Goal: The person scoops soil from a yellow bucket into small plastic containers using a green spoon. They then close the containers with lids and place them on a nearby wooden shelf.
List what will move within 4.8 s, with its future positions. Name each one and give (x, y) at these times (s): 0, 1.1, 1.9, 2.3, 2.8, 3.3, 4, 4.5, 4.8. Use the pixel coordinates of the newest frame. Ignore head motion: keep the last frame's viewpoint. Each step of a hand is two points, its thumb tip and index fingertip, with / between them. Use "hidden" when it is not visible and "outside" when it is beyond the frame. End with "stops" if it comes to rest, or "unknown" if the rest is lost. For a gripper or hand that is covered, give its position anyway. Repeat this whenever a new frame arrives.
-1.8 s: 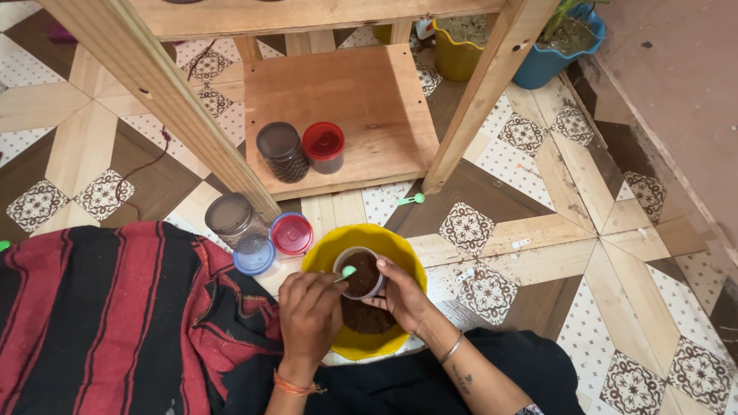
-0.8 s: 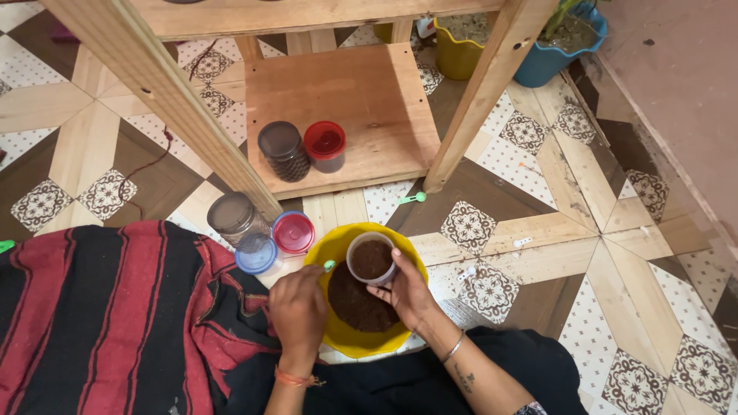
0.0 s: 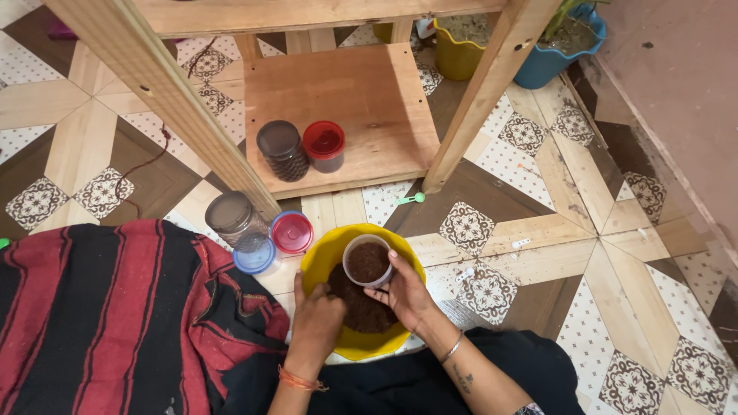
small green plastic spoon: hidden (344, 299) (355, 269) (344, 260) (349, 259) (360, 278) (355, 266) (365, 278) (351, 268)
left hand: (331, 310)/(335, 309) (328, 293)/(337, 287) (334, 290)/(342, 279) (328, 285)/(337, 272) (338, 288)/(346, 273) (343, 293)/(352, 284) (338, 287)/(345, 275) (346, 293)/(353, 283) (336, 288)/(342, 276)

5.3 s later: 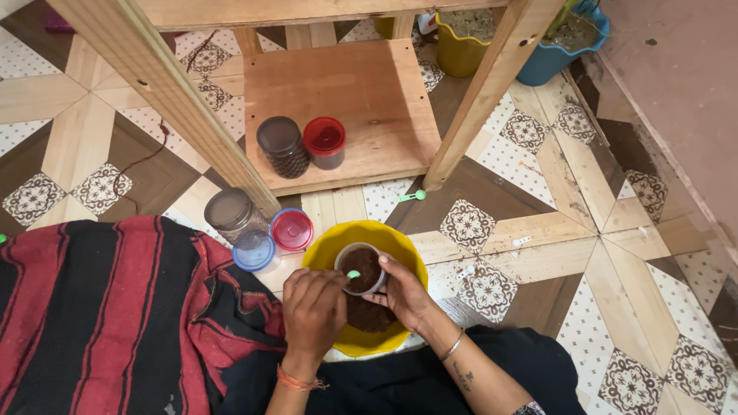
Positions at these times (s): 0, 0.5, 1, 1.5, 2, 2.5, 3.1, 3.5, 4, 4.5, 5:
small green plastic spoon: (352, 274) (316, 265) (337, 286) (333, 293) (333, 293) (333, 293) hidden hidden hidden hidden hidden
red plastic lid: (292, 229) (292, 229) (292, 229) (292, 229) (292, 229) (314, 240) (360, 271) (359, 274) (357, 280) (355, 284) (355, 288)
left hand: (337, 287)/(344, 277) (294, 276)/(298, 265) (326, 285)/(331, 274) (279, 267)/(280, 244) (296, 270)/(289, 242) (302, 257)/(294, 243) (331, 273)/(331, 258) (333, 276)/(332, 262) (337, 279)/(337, 264) (338, 279)/(335, 263) (372, 303)/(345, 254)

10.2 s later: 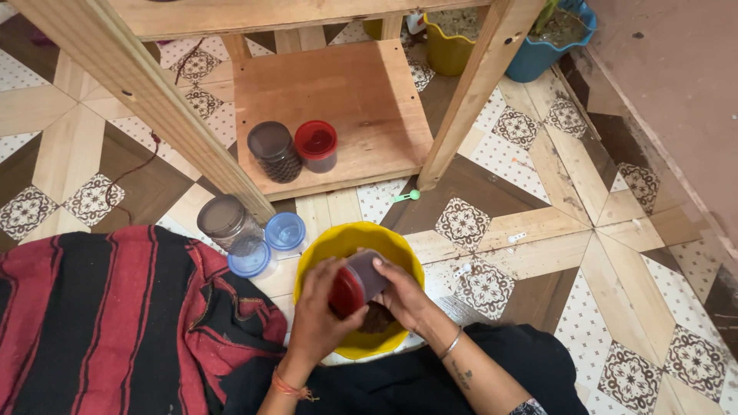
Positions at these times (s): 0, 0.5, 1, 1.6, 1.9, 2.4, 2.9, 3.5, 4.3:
red plastic lid: (345, 290) (346, 293) (344, 292) (351, 292) (333, 281) (340, 285) (333, 287) (340, 294) (343, 287)
left hand: (363, 310)/(343, 258) (366, 310)/(345, 258) (365, 310)/(341, 259) (369, 322)/(353, 264) (353, 304)/(331, 254) (356, 315)/(342, 262) (347, 310)/(333, 257) (353, 323)/(355, 278) (358, 310)/(338, 257)
right hand: (377, 258)/(358, 251) (379, 261)/(361, 248) (378, 263)/(364, 243) (383, 255)/(364, 248) (370, 280)/(363, 243) (375, 271)/(362, 245) (371, 285)/(363, 246) (377, 268)/(359, 253) (378, 256)/(361, 249)

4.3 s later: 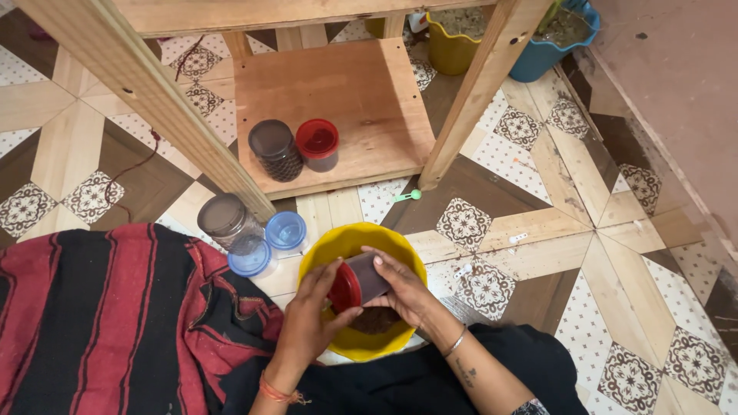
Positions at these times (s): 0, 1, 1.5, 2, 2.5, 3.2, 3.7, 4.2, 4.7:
clear plastic container of soil: (366, 278) (363, 279) (373, 290) (370, 284) (375, 251) (367, 154) (358, 149) stops
red plastic lid: (344, 288) (338, 286) (346, 296) (344, 282) (359, 235) (366, 135) (359, 136) stops
left hand: (358, 311)/(339, 259) (354, 312)/(331, 255) (354, 332)/(354, 274) (350, 317)/(353, 268) (335, 292)/(321, 250) (329, 286)/(320, 253) (319, 283)/(315, 255) (287, 262)/(281, 243) (294, 265)/(284, 245)
right hand: (378, 258)/(362, 250) (370, 278)/(361, 253) (378, 267)/(364, 279) (379, 263)/(364, 271) (394, 249)/(378, 230) (359, 158)/(378, 145) (360, 165)/(379, 143) (384, 208)/(384, 198) (385, 266)/(383, 254)

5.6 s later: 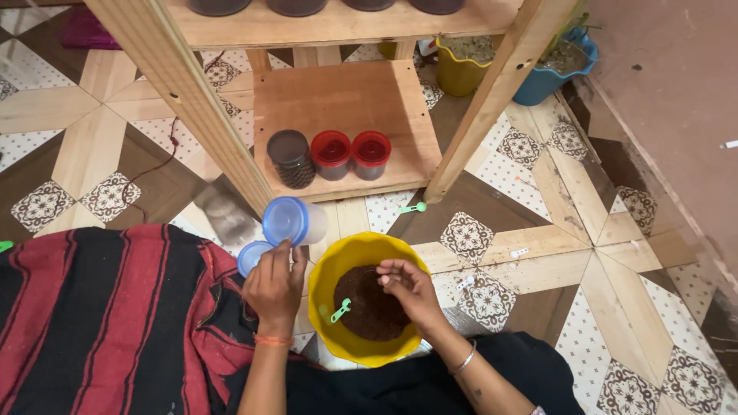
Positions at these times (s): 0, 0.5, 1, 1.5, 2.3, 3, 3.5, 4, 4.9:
clear container with blue lid: (293, 221) (359, 271) (373, 279) (378, 286) (385, 288) (383, 284) (384, 284) (381, 280) (378, 281)
left hand: (294, 246)/(287, 240) (353, 301)/(343, 290) (366, 308)/(359, 297) (383, 317)/(357, 269) (388, 321)/(363, 265) (385, 316)/(360, 261) (387, 318)/(367, 263) (384, 307)/(353, 260) (380, 304)/(355, 260)
right hand: (384, 281)/(382, 265) (413, 274)/(389, 255) (406, 273)/(381, 262) (398, 269)/(379, 263) (389, 282)/(389, 258) (392, 272)/(389, 254) (397, 266)/(386, 255) (391, 269)/(388, 252) (386, 273)/(386, 253)

